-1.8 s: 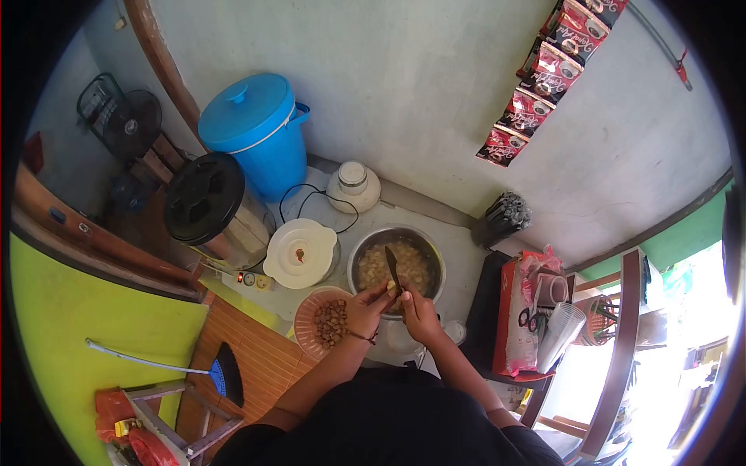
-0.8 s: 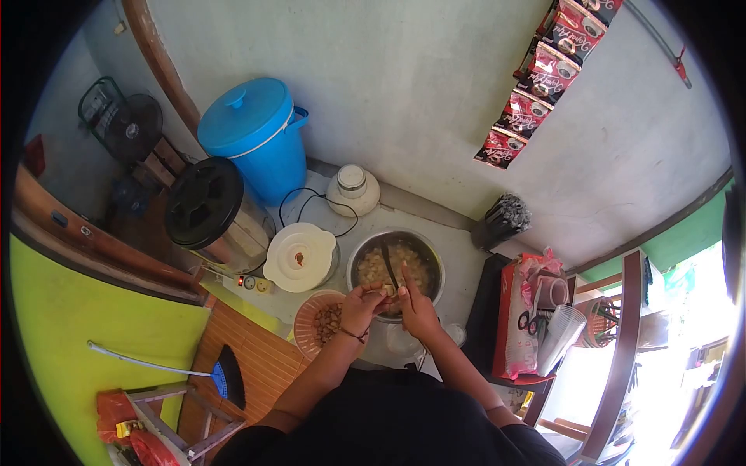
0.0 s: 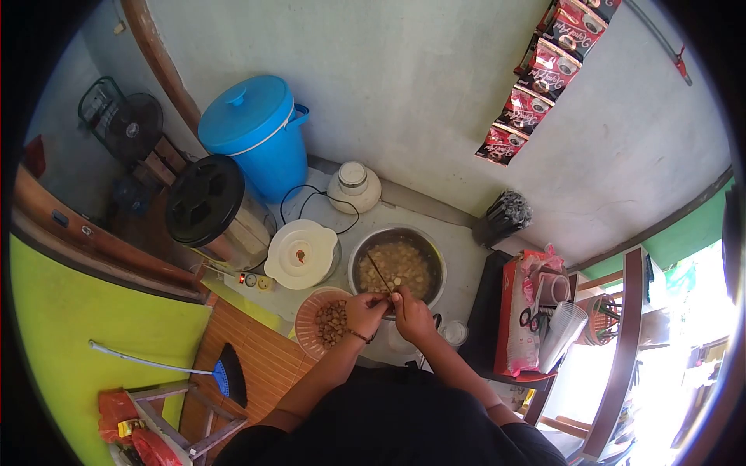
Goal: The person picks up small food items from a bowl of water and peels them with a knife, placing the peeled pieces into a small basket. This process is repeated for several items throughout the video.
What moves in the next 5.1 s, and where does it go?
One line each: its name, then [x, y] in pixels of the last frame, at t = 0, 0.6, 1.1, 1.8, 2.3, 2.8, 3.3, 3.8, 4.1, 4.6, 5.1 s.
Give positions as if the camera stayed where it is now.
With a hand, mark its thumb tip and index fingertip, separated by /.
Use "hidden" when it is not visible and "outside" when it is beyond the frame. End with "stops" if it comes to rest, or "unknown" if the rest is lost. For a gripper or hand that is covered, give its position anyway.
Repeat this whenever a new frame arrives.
black kitchen knife: [384, 280] [392, 274] [340, 314] [379, 295] [404, 272] [392, 272] [387, 275] [398, 271] [386, 278] [401, 271] [390, 274]
small tan food pieces: hidden hidden hidden [371, 306] [397, 306] [393, 299] [390, 295] [386, 296] [387, 296] [384, 300] [383, 294]
left hand: [387, 298]/[387, 297] [379, 301]/[380, 292] [340, 338]/[338, 331] [367, 314]/[366, 303] [394, 307]/[396, 299] [392, 305]/[391, 297] [387, 299]/[386, 292] [385, 298]/[384, 290] [384, 298]/[382, 295] [379, 300]/[382, 295] [379, 290]/[380, 285]
right hand: [395, 296]/[397, 294] [399, 290]/[397, 287] [357, 328]/[356, 323] [388, 312]/[381, 300] [409, 293]/[403, 295] [401, 290]/[398, 289] [398, 294]/[396, 290] [402, 290]/[395, 295] [398, 296]/[393, 291] [406, 287]/[392, 301] [400, 292]/[399, 272]

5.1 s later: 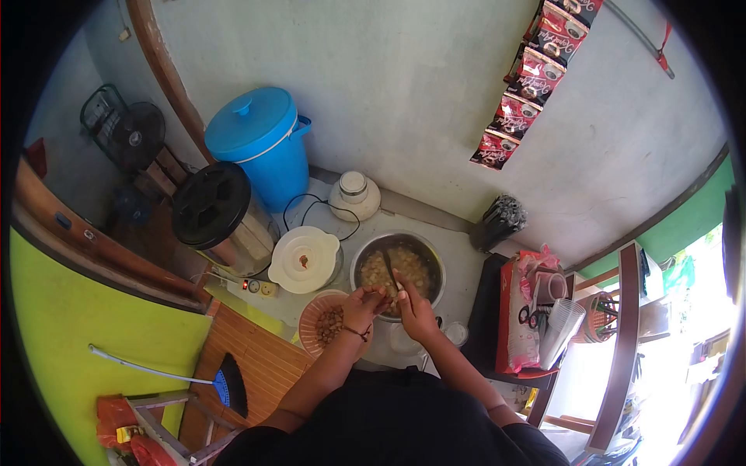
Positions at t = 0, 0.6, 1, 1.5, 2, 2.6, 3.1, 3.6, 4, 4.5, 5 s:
black kitchen knife: [392, 274] [384, 276] [396, 270] [364, 299] [350, 316] [370, 293] [390, 280] [388, 278] [384, 276] [337, 311] [365, 297]
small tan food piece: hidden hidden hidden hidden hidden [358, 318] [392, 306] [392, 298] [383, 297] hidden hidden
left hand: [381, 291]/[382, 287] [386, 298]/[386, 298] [382, 302]/[384, 295] [351, 316]/[351, 311] [342, 333]/[340, 324] [361, 321]/[359, 315] [391, 305]/[391, 305] [391, 300]/[389, 300] [379, 299]/[379, 297] [341, 335]/[334, 318] [356, 312]/[361, 305]
right hand: [401, 291]/[400, 272] [394, 294]/[393, 293] [403, 286]/[398, 292] [371, 308]/[371, 316] [360, 326]/[363, 333] [381, 310]/[376, 312] [401, 297]/[397, 292] [400, 295]/[397, 291] [394, 293]/[394, 286] [354, 324]/[358, 328] [379, 313]/[374, 313]

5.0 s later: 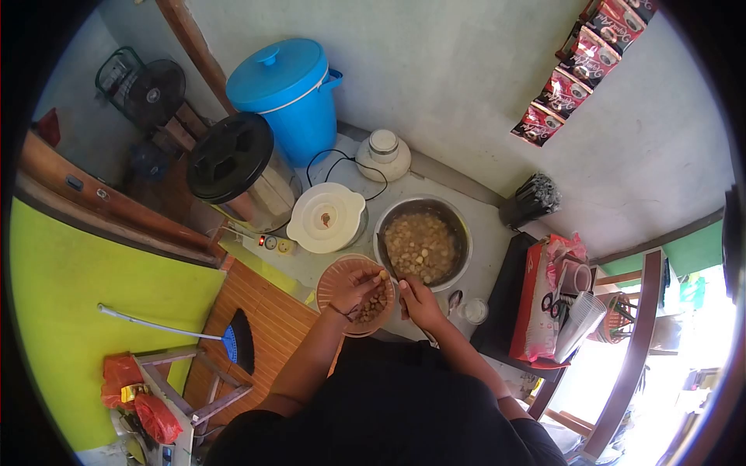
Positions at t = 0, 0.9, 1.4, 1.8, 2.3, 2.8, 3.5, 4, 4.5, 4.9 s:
black kitchen knife: [389, 263] [417, 245] [418, 249] [425, 242] [416, 249] [431, 243] [376, 268] [398, 262] [441, 251] [432, 247]
small tan food piece: [382, 275] [419, 268] [417, 266] [416, 270] [411, 263] [414, 270] hidden hidden hidden hidden
small tan food piece: hidden hidden hidden hidden hidden hidden hidden [389, 278] [404, 271] [417, 265]
left hand: [377, 279]/[383, 271] [417, 274]/[418, 266] [414, 267]/[413, 258] [413, 270]/[414, 264] [410, 263]/[408, 256] [410, 269]/[410, 257] [369, 296]/[365, 289] [386, 283]/[383, 281] [400, 270]/[400, 264] [407, 269]/[407, 265]
right hand: [403, 282]/[396, 281] [427, 267]/[425, 264] [430, 267]/[426, 254] [432, 262]/[423, 268] [427, 269]/[425, 258] [434, 261]/[426, 270] [393, 289]/[392, 293] [410, 284]/[403, 277] [444, 270]/[433, 264] [437, 267]/[427, 268]

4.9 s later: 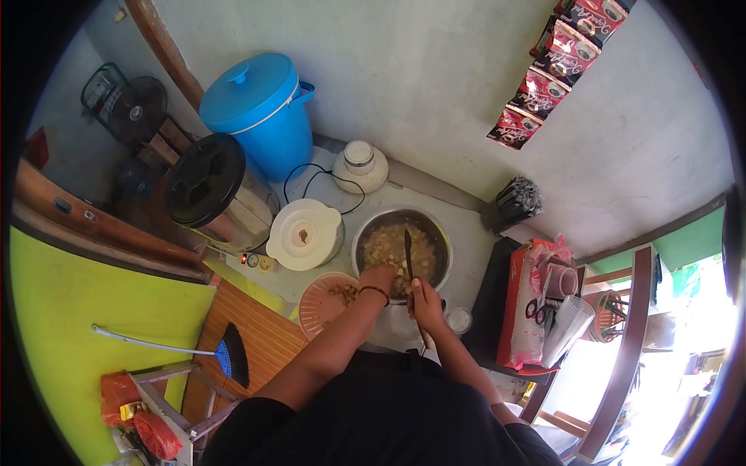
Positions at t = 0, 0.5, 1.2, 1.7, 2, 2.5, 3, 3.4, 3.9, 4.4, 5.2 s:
black kitchen knife: [409, 260] [420, 258] [406, 258] [409, 255] [406, 258] [404, 259] [423, 246] [425, 248] [411, 254] [406, 249] [346, 285]
small tan food piece: [394, 279] [410, 271] [406, 274] [404, 272] [404, 276] [404, 284] hidden hidden hidden hidden hidden
left hand: [387, 282]/[386, 277] [409, 271]/[409, 264] [404, 272]/[403, 270] [395, 271]/[400, 265] [399, 273]/[402, 269] [406, 285]/[406, 284] [407, 275]/[410, 266] [406, 276]/[408, 271] [404, 266]/[405, 263] [399, 278]/[398, 276] [344, 320]/[347, 315]
right hand: [415, 280]/[405, 281] [427, 277]/[420, 268] [416, 278]/[413, 271] [417, 277]/[411, 272] [415, 280]/[410, 265] [414, 279]/[413, 282] [428, 264]/[421, 276] [430, 265]/[429, 256] [419, 274]/[415, 261] [414, 270]/[412, 276] [359, 302]/[361, 300]

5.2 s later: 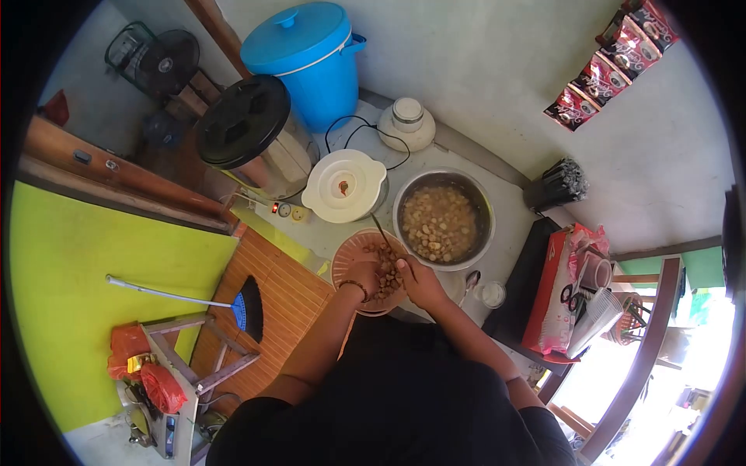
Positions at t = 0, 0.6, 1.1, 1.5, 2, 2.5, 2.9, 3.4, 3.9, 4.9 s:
black kitchen knife: [387, 242] [385, 243] [392, 244] [432, 225] [457, 217] [458, 212] [449, 213] [442, 215] [454, 209] [445, 215]
small tan food pieces: hidden hidden hidden [407, 248] [445, 235] [452, 240] [448, 232] [440, 238] [439, 235] [439, 231]
left hand: [377, 280]/[381, 275] [394, 282]/[394, 278] [394, 280]/[389, 273] [407, 248]/[406, 243] [443, 237]/[442, 229] [451, 240]/[452, 237] [445, 233]/[446, 227] [439, 234]/[439, 239] [432, 234]/[435, 228] [434, 231]/[436, 223]
right hand: [400, 261]/[400, 260] [402, 263]/[403, 263] [407, 265]/[404, 266] [440, 248]/[422, 248] [464, 242]/[458, 232] [463, 234]/[456, 235] [460, 238]/[456, 227] [449, 235]/[447, 231] [459, 228]/[446, 233] [457, 237]/[449, 224]

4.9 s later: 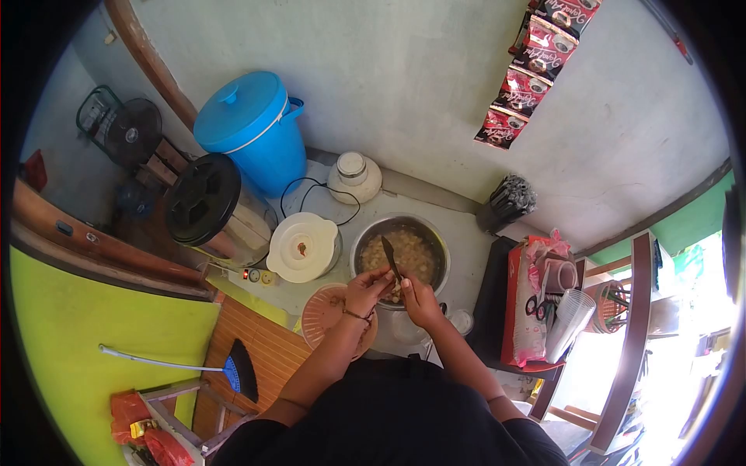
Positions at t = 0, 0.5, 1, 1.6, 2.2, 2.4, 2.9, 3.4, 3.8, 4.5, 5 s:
black kitchen knife: [392, 261] [390, 262] [397, 256] [395, 263] [386, 268] [385, 267] [374, 272] [346, 296] [359, 290] [386, 277] [391, 271]
small tan food pieces: [392, 275] [390, 277] [397, 284] [390, 278] [392, 288] [392, 293] hidden hidden hidden hidden hidden
small tan food piece: hidden hidden hidden hidden hidden hidden hidden hidden hidden [379, 285] [394, 286]
left hand: [386, 276]/[387, 269] [387, 277]/[386, 273] [392, 283]/[395, 282] [385, 276]/[389, 273] [388, 283]/[390, 283] [395, 289]/[396, 289] [366, 290]/[369, 287] [363, 334]/[362, 331] [370, 327]/[369, 322] [373, 291]/[373, 279] [390, 285]/[389, 278]
right hand: [404, 279]/[398, 268] [403, 282]/[399, 266] [404, 276]/[401, 277] [404, 285]/[400, 274] [399, 289]/[397, 279] [398, 288]/[400, 285] [386, 289]/[384, 282] [362, 312]/[363, 314] [373, 305]/[372, 317] [395, 296]/[388, 283] [402, 290]/[401, 276]

